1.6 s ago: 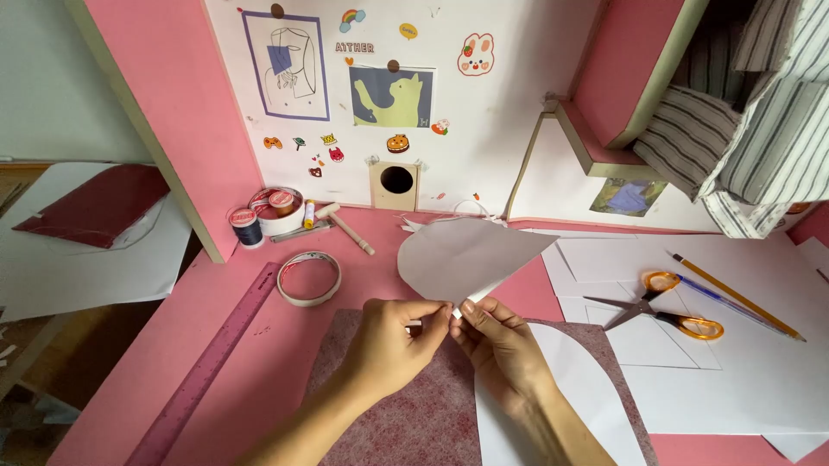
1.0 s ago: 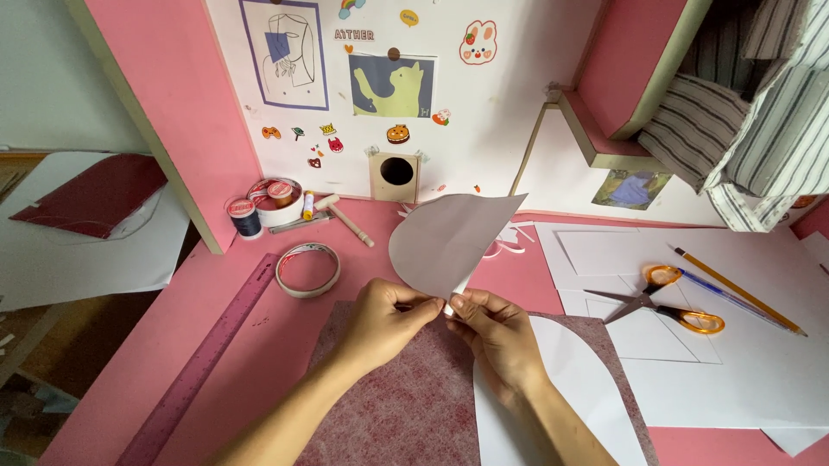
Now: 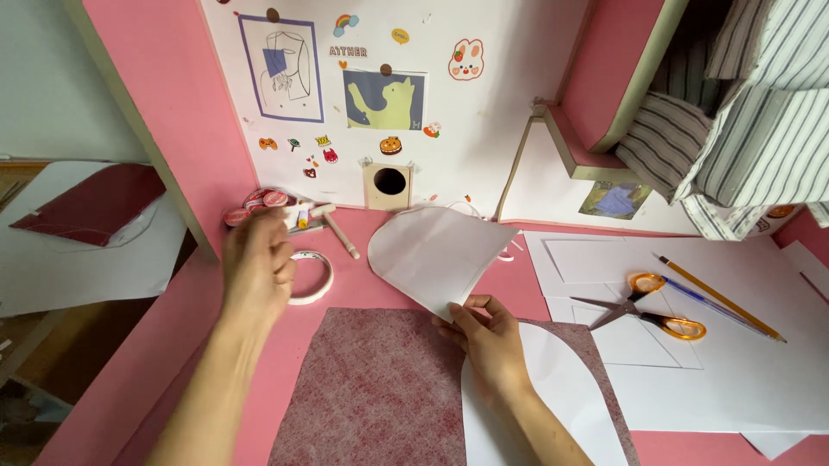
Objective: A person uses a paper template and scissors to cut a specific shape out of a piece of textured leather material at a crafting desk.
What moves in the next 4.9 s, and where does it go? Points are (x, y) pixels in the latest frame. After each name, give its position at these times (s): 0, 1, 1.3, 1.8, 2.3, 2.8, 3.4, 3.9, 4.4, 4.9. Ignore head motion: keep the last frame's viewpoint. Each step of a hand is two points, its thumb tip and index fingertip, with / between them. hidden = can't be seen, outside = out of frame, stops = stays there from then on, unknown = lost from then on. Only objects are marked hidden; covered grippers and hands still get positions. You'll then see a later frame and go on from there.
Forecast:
white arched paper template: (435, 255) (407, 375) (396, 407) (396, 412) (407, 419) (411, 429) (387, 418) (384, 422) (413, 375) (417, 402)
white tape backing strips: (293, 217) (350, 280) (414, 335) (413, 338) hidden hidden (408, 332) (409, 325) (296, 270) (337, 281)
left hand: (286, 217)/(272, 225) (395, 272)/(404, 272) (434, 319)/(446, 316) (434, 320)/(440, 322) (426, 333)/(441, 316) (419, 339)/(437, 312) (430, 321)/(429, 329) (427, 318)/(429, 317) (286, 219)/(268, 251) (318, 240)/(316, 263)
right hand: (454, 306)/(457, 308) (450, 299)/(473, 316) (442, 316)/(449, 323) (444, 324)/(445, 323) (452, 328)/(450, 315) (453, 327)/(445, 318) (441, 318)/(445, 318) (433, 320)/(438, 324) (481, 314)/(492, 286) (407, 341)/(426, 285)

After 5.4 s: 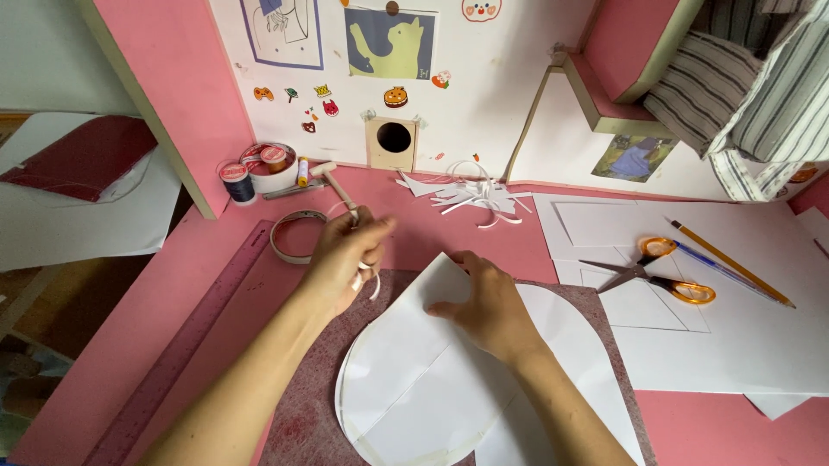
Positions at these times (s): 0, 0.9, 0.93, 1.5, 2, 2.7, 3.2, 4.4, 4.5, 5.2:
white arched paper template: (421, 366) (419, 381) (419, 380) (413, 383) stops
white tape backing strips: (365, 272) (424, 270) (424, 270) (424, 281) (423, 283) (429, 278) stops
left hand: (394, 216)/(367, 234) (436, 273)/(433, 273) (436, 274)/(433, 275) (436, 279)/(432, 286) (432, 282)/(431, 287) (434, 287)/(434, 283) (432, 287)/(431, 288) (433, 277)/(430, 294) (449, 281)/(444, 288) (440, 277)/(441, 276)
right hand: (431, 310)/(450, 259) (446, 299)/(446, 268) (446, 297)/(446, 269) (446, 296)/(446, 274) (445, 299)/(447, 275) (448, 303)/(445, 277) (450, 305)/(446, 279) (438, 299)/(442, 280) (436, 295)/(440, 281) (425, 293)/(432, 282)

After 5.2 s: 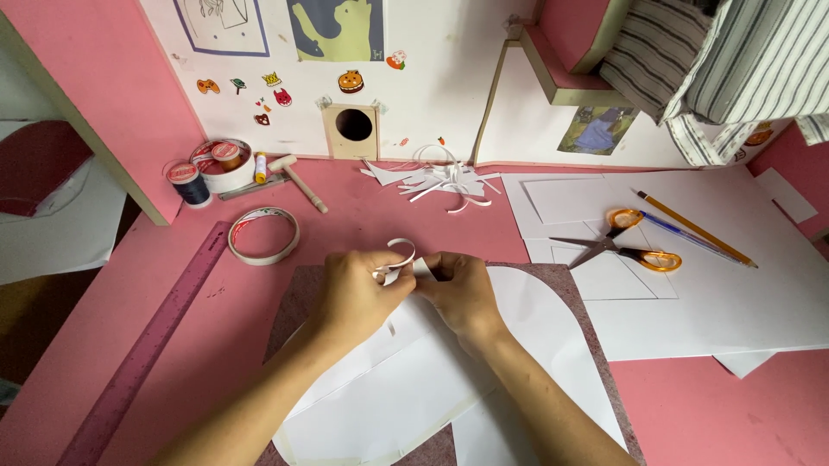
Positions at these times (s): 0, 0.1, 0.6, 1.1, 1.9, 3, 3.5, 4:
white arched paper template: (382, 375) (383, 375) (377, 345) (384, 325) (388, 256) (353, 378) stops
white tape backing strips: (395, 263) (403, 258) (261, 210) (404, 158) hidden hidden hidden hidden
left hand: (407, 265)/(408, 264) (406, 267)/(408, 269) (243, 158)/(237, 177) (396, 149)/(404, 149) (315, 164)/(331, 193) (309, 337)/(273, 263) (310, 336)/(276, 271) (313, 339)/(286, 274)
right hand: (393, 284)/(400, 272) (395, 284)/(402, 269) (415, 277)/(420, 262) (414, 279)/(416, 258) (459, 227)/(481, 215) (459, 377)/(450, 339) (456, 383)/(453, 341) (424, 424)/(418, 370)

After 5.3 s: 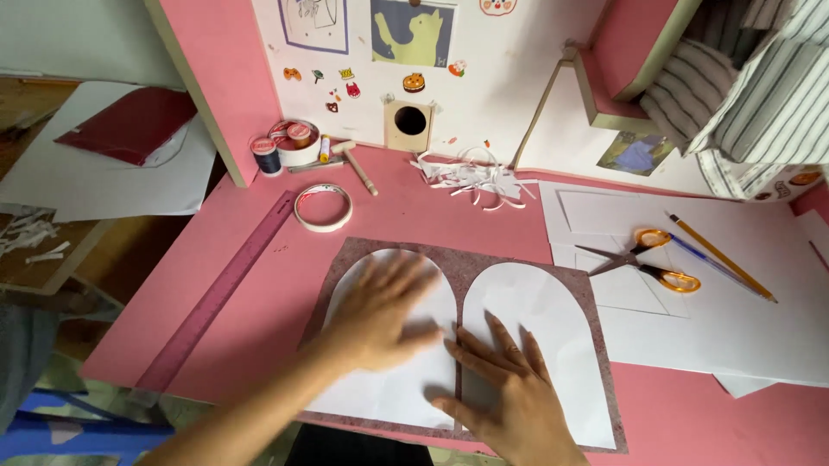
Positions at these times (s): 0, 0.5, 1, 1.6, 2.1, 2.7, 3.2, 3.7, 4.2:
white arched paper template: (389, 339) (381, 330) (381, 330) (381, 330) (381, 330) (382, 332) (355, 235) (369, 224) (290, 150)
white arched paper template: (534, 352) (534, 352) (534, 352) (534, 352) (534, 352) (528, 352) (512, 224) (508, 217) (455, 53)
mottled maroon leather sheet: (459, 339) (459, 339) (459, 339) (459, 339) (459, 339) (456, 339) (433, 231) (438, 219) (363, 104)
orange-handled scissors: (636, 260) (636, 260) (636, 260) (636, 260) (631, 270) (631, 273) (613, 234) (618, 217) (516, 252)
left hand: (439, 335)/(440, 274) (508, 402)/(504, 324) (527, 393)/(513, 314) (501, 421)/(519, 368) (379, 289)/(354, 242) (363, 331)/(332, 283) (329, 213)/(318, 196) (336, 216)/(342, 194) (249, 145)/(244, 127)
right hand: (433, 400)/(443, 335) (497, 373)/(528, 312) (516, 326)/(555, 279) (647, 289)/(627, 247) (654, 292)/(633, 268) (637, 284)/(633, 270) (612, 243)/(578, 241) (574, 223)/(579, 206) (505, 275)/(498, 250)

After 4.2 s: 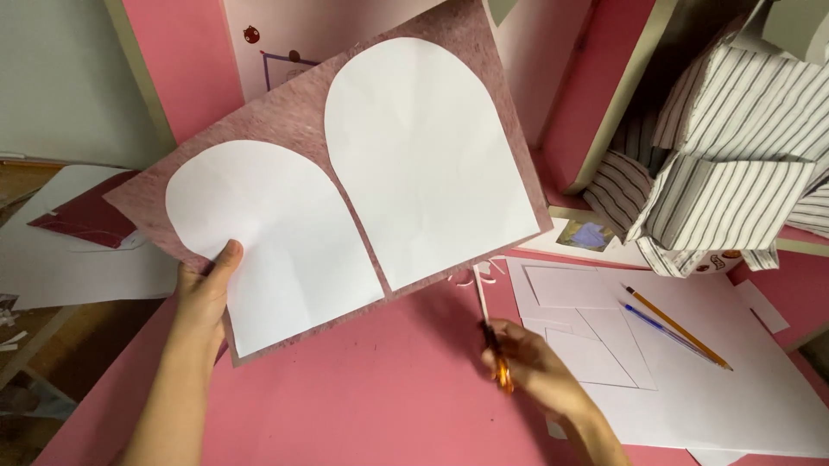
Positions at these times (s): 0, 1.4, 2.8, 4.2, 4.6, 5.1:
white arched paper template: (276, 242) (341, 262) (349, 274) (395, 318) (383, 357) (384, 334)
white arched paper template: (427, 162) (495, 202) (509, 231) (528, 259) (538, 252) (540, 283)
mottled maroon leather sheet: (347, 203) (408, 231) (423, 251) (473, 278) (481, 300) (477, 292)
orange-handled scissors: (491, 337) (449, 356) (464, 362) (480, 342) (479, 362) (476, 352)
left hand: (237, 240)/(232, 222) (296, 257)/(291, 234) (313, 266)/(315, 252) (363, 301)/(368, 285) (345, 319)/(355, 304) (349, 309)/(353, 279)
right hand: (482, 359)/(474, 332) (439, 387)/(440, 374) (460, 392)/(447, 325) (458, 361)/(467, 367) (455, 387)/(466, 383) (460, 383)/(460, 379)

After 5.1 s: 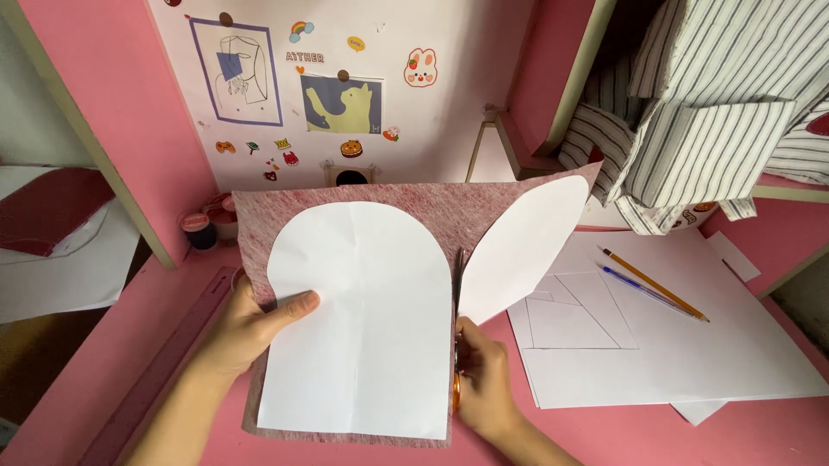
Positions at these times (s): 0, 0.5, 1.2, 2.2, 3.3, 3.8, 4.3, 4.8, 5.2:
white arched paper template: (359, 320) (365, 334) (374, 340) (376, 340) (374, 317) (400, 299) (359, 265) (344, 248) (310, 222)
white arched paper template: (521, 250) (525, 258) (537, 259) (547, 259) hidden hidden hidden hidden hidden
mottled maroon leather sheet: (453, 265) (461, 275) (475, 278) (475, 277) (371, 311) (397, 294) (353, 259) (336, 240) (297, 213)
orange-handled scissors: (457, 330) (468, 330) (483, 328) (488, 321) (489, 310) (506, 296) (489, 306) (495, 301) (451, 324)
left hand: (317, 298)/(320, 264) (331, 307)/(340, 283) (338, 321)/(348, 285) (343, 319)/(357, 298) (338, 296)/(340, 282) (356, 298)/(360, 302) (333, 288)/(324, 258) (327, 284)/(314, 247) (299, 269)/(282, 218)
right hand: (445, 362)/(444, 359) (448, 338)/(450, 344) (461, 340)/(466, 344) (466, 327)/(476, 344) (438, 322)/(449, 297) (461, 302)/(474, 296) (441, 326)/(449, 304) (459, 304)/(470, 288) (438, 342)/(423, 319)

